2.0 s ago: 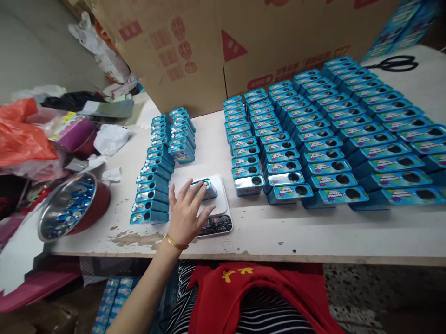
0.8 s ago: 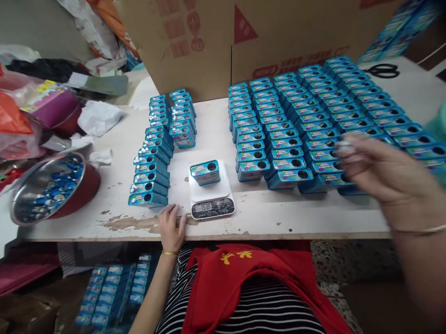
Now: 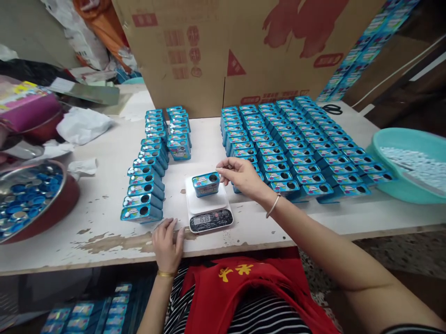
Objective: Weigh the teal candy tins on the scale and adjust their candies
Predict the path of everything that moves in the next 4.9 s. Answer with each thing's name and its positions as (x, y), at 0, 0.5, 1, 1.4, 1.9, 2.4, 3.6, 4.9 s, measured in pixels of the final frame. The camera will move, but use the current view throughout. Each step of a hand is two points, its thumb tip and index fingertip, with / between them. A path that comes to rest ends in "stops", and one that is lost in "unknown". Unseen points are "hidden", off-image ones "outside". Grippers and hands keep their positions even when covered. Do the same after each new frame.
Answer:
teal candy tin: (206, 184) (232, 186) (248, 190) stops
teal candy tin: (179, 151) (179, 151) (179, 151) (180, 146) (209, 181) (208, 173) stops
left hand: (183, 229)/(178, 219) (234, 189)/(238, 174) (215, 160)/(213, 148) (181, 146)/(182, 147) (213, 181)/(211, 175) (205, 236)/(191, 214) (199, 202)/(189, 183) unknown
right hand: (216, 171)/(218, 172) (255, 216)/(252, 219) (259, 218)/(255, 219) (253, 216)/(250, 216) (254, 223)/(249, 225) (263, 224)/(261, 232) (210, 161)/(212, 160) (365, 143)/(368, 146)

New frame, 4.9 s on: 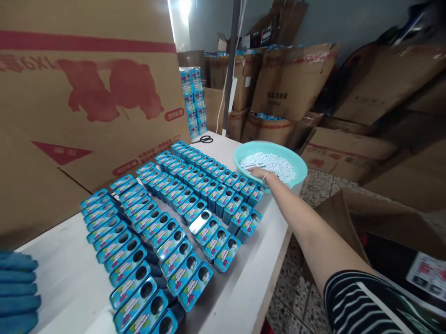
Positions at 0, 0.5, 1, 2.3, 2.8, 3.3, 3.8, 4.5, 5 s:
teal candy tin: outside outside outside outside outside outside outside outside (67, 240)

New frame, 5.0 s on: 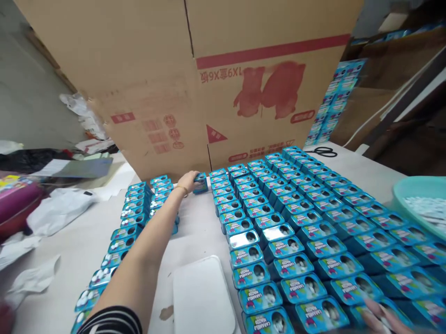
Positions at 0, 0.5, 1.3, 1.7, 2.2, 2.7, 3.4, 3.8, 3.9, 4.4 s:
teal candy tin: (164, 229) (163, 227) (208, 299) (205, 299) (205, 299) (205, 299) (205, 299) (203, 296) (216, 311) (201, 327)
handful of white candies: (309, 324) (340, 314) outside outside (218, 296) (225, 301) (238, 310) outside outside outside
left hand: (199, 183)/(200, 175) (170, 226)/(167, 222) (213, 320)/(207, 295) outside outside outside outside (210, 318)/(196, 286) (211, 323)/(209, 298) outside/(207, 333)

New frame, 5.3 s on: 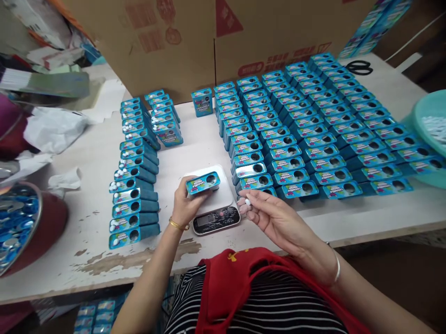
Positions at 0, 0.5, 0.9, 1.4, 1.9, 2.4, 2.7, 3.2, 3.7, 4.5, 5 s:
teal candy tin: (203, 185) (202, 185) (202, 185) (202, 185) (202, 185) (204, 183) (202, 183) (202, 183) (202, 183) (202, 183) (199, 151)
handful of white candies: (247, 202) (248, 194) (235, 174) hidden hidden hidden hidden hidden hidden hidden hidden
left hand: (211, 192)/(198, 178) (157, 196)/(150, 183) (158, 200)/(155, 192) (165, 201)/(163, 193) (170, 200)/(170, 194) (210, 200)/(207, 180) (193, 194)/(190, 175) (177, 191)/(175, 176) (193, 190)/(191, 174) (200, 204)/(197, 182) (200, 155)/(200, 143)
right hand: (247, 195)/(242, 192) (249, 189)/(245, 192) (234, 177)/(233, 184) (205, 177)/(203, 179) (230, 171)/(226, 175) (233, 173)/(227, 176) (239, 173)/(232, 175) (241, 172)/(236, 176) (213, 168)/(208, 177) (248, 169)/(237, 170) (270, 162)/(253, 166)

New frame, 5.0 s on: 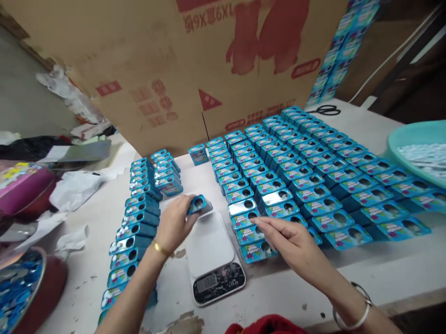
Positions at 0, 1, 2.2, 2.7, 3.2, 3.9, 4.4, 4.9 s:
teal candy tin: (197, 206) (203, 161) stops
teal candy tin: (169, 186) (170, 191) (206, 235) (206, 235) (205, 235) (191, 240) (195, 241) (203, 238)
small pile of white candies: hidden hidden hidden hidden hidden hidden (221, 248) (248, 260)
left hand: (198, 210)/(198, 198) (174, 193)/(175, 193) (154, 277)/(148, 267) (188, 267)/(180, 243) (205, 244)/(198, 231) (187, 254)/(198, 255) (191, 252)/(189, 245) (206, 250)/(195, 233)
right hand: (259, 224)/(246, 224) (256, 238)/(244, 235) unknown

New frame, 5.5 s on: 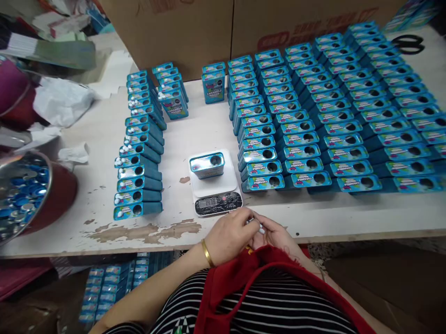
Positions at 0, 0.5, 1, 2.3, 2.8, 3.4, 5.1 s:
small pile of white candies: (259, 227) (253, 222) (236, 190) (248, 230) (243, 213) (240, 199) hidden
left hand: (254, 229)/(255, 231) (245, 222)/(248, 224) (225, 186)/(229, 185) (243, 233)/(248, 230) (231, 214)/(238, 212) (213, 157)/(218, 153) (247, 234)/(249, 233)
right hand: (250, 213)/(244, 213) (245, 208)/(240, 206) (234, 179)/(228, 173) (241, 213)/(229, 217) (239, 199)/(229, 196) (238, 186)/(225, 184) unknown

